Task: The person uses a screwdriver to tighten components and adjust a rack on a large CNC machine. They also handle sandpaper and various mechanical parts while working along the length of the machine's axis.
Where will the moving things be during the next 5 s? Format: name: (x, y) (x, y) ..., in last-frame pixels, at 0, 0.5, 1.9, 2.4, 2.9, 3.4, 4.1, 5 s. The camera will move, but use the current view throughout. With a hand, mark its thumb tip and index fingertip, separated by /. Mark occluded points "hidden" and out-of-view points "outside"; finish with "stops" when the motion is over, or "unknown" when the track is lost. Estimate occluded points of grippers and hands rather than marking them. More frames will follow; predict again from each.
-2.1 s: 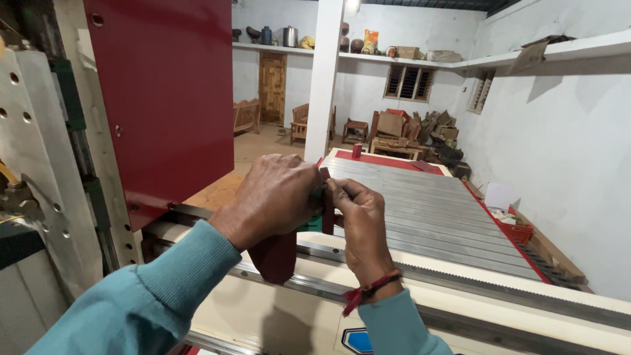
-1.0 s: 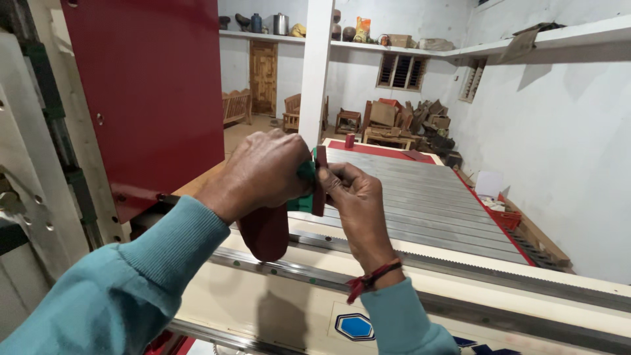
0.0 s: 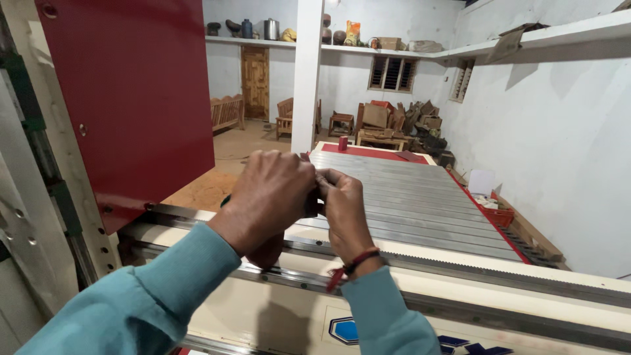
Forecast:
roll of maroon sandpaper with green backing: (267, 250) (268, 248) (265, 229) (263, 247) (259, 269) (254, 298) outside hidden
small folded strip of sandpaper: (313, 192) (313, 183) (313, 166) (322, 161) (317, 158) (337, 131) (352, 225) (313, 231)
left hand: (306, 187)/(292, 190) (311, 189)/(291, 188) (302, 187)/(293, 174) (314, 182)/(309, 193) (312, 182)/(308, 188) (239, 253)/(243, 237) outside (228, 250)/(233, 231)
right hand: (316, 178)/(306, 178) (316, 183)/(307, 184) (316, 176)/(307, 178) (332, 177)/(322, 172) (327, 167)/(325, 172) (335, 129)/(331, 135) (359, 231)/(350, 235) (310, 238)/(302, 231)

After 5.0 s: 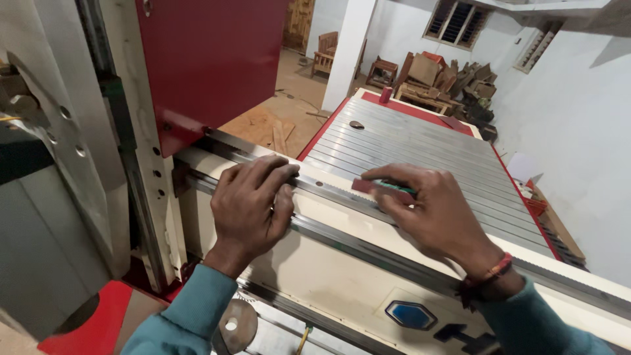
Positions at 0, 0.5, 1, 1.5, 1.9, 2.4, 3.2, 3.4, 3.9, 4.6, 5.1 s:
small folded strip of sandpaper: (383, 188) (376, 194) (369, 195) (348, 175) (336, 168) (299, 146) (279, 154) (277, 155) (283, 153) (283, 153) (299, 130)
left hand: (287, 188)/(294, 169) (284, 193)/(296, 172) (279, 197)/(295, 172) (278, 203)/(286, 183) (271, 218)/(280, 187) (273, 220)/(279, 193) (272, 223)/(280, 197) (271, 223)/(280, 197) (270, 217)/(280, 192) (272, 221)/(283, 197) (272, 222)/(284, 198)
right hand: (377, 196)/(368, 185) (364, 195)/(360, 190) (352, 192)/(351, 196) (321, 176)/(322, 177) (306, 169)/(310, 169) (273, 154)/(281, 151) (276, 157)/(279, 151) (276, 155)/(280, 149) (283, 148)/(285, 150) (284, 154)/(287, 149) (282, 138)/(281, 136)

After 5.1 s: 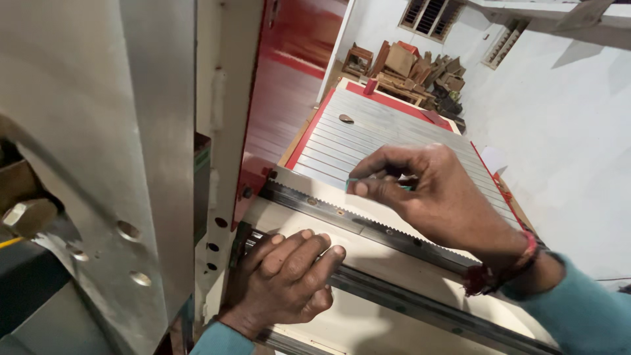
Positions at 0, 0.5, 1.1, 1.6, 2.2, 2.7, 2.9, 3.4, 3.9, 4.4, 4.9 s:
small folded strip of sandpaper: (375, 183) (341, 210) (363, 174) (349, 183) (372, 232) (321, 185) (336, 199) (334, 203) (342, 205) (349, 183) (337, 203)
left hand: (323, 278)/(339, 251) (323, 278)/(338, 250) (322, 277)/(337, 250) (321, 279)/(335, 251) (341, 278)/(327, 226) (311, 204)/(320, 179) (326, 204)/(314, 207) (323, 196)/(316, 202) (334, 195)/(327, 189) (346, 190)/(342, 186) (324, 191)/(328, 192)
right hand: (355, 193)/(348, 188) (348, 210)/(340, 207) (347, 190)/(341, 185) (343, 192)/(341, 189) (370, 182)/(371, 173) (383, 188)/(373, 185) (395, 185)/(390, 198) (395, 192)/(395, 211) (395, 203)/(391, 210) (394, 198)/(392, 203) (391, 202)/(389, 211)

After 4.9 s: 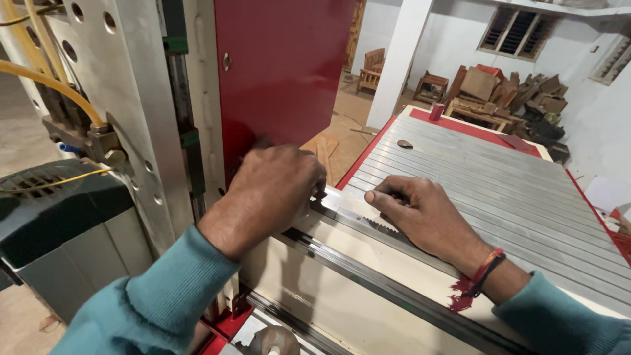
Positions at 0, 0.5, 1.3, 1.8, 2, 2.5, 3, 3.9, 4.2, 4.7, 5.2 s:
small folded strip of sandpaper: (318, 193) (319, 202) (316, 182) (314, 190) (317, 192) (317, 195) hidden hidden hidden hidden (322, 166)
left hand: (306, 182)/(313, 184) (318, 195)/(315, 196) (312, 183)/(316, 181) (313, 190)/(314, 183) (313, 188)/(312, 187) (312, 188)/(308, 186) (304, 181)/(305, 190) (308, 177)/(304, 186) (311, 164)/(313, 163) (309, 166)/(303, 179) (325, 170)/(315, 169)
right hand: (369, 196)/(375, 208) (367, 199)/(373, 209) (361, 197)/(374, 212) (360, 196)/(371, 211) stops

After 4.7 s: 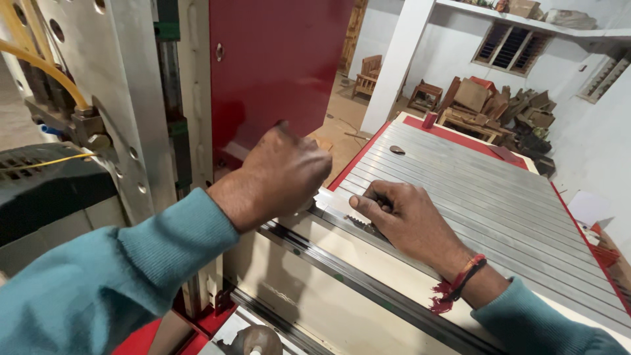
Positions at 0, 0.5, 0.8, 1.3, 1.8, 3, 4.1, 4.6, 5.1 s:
small folded strip of sandpaper: hidden (321, 167) (325, 192) (335, 257) outside hidden outside outside outside
left hand: (307, 167)/(301, 179) (323, 172)/(313, 170) (300, 183)/(300, 181) (348, 245)/(351, 238) outside/(387, 310) outside outside outside outside
right hand: (353, 200)/(369, 216) (353, 199)/(369, 219) (356, 199)/(373, 219) (380, 215)/(367, 211) (409, 327)/(402, 294) outside outside outside outside

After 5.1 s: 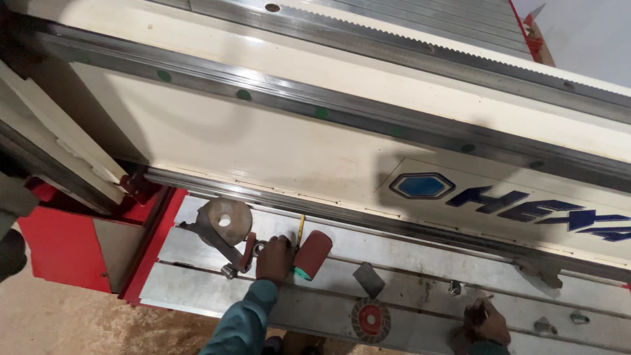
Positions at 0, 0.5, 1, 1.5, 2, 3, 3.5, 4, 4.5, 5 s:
screwdriver with green handle and yellow shaft: (301, 227) (293, 224) (289, 225) (315, 270) (326, 337) hidden hidden hidden hidden hidden
left hand: (296, 247)/(289, 245) (293, 247)/(285, 245) (284, 236)/(284, 243) (267, 286)/(263, 299) unknown
right hand: (485, 287)/(482, 284) (498, 280)/(488, 278) (467, 261)/(457, 260) (302, 270)/(301, 269) (262, 272)/(260, 252) outside outside outside outside outside

